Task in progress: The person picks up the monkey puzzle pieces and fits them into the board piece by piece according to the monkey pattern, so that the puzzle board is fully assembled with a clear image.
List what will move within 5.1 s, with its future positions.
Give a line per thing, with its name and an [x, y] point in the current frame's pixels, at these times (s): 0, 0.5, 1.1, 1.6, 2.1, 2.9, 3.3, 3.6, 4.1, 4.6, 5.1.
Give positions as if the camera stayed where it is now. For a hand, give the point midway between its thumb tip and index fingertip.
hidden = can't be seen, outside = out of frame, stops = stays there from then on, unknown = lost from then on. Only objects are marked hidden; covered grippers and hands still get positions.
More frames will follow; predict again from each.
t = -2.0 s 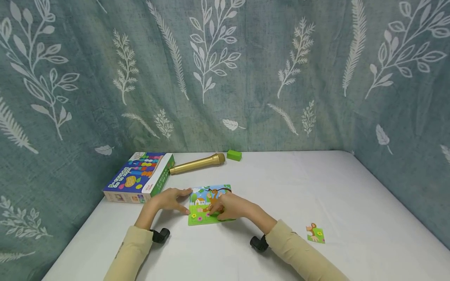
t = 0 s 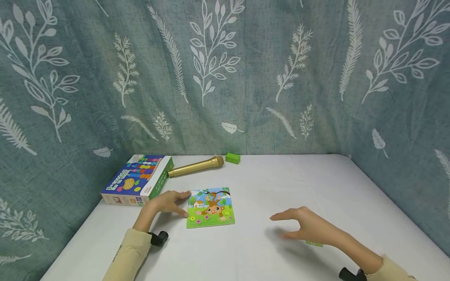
green monkey puzzle piece: [314, 242] [314, 242] [314, 237] [312, 235] [302, 225] [275, 208] [262, 205] [255, 204] [242, 204] [233, 205] [226, 211]
right hand: [279, 225] [299, 232] [315, 233] [313, 231] [305, 220] [279, 206] [267, 203] [259, 202] [247, 200] [239, 202] [232, 209]

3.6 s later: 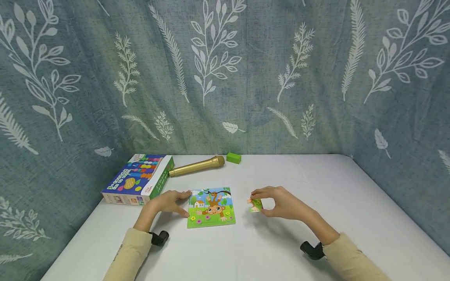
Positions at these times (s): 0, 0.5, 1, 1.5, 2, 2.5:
green monkey puzzle piece: [255, 205] [243, 204] [234, 205] [226, 211] stops
right hand: [260, 202] [247, 201] [239, 202] [233, 209] [230, 213] [229, 213]

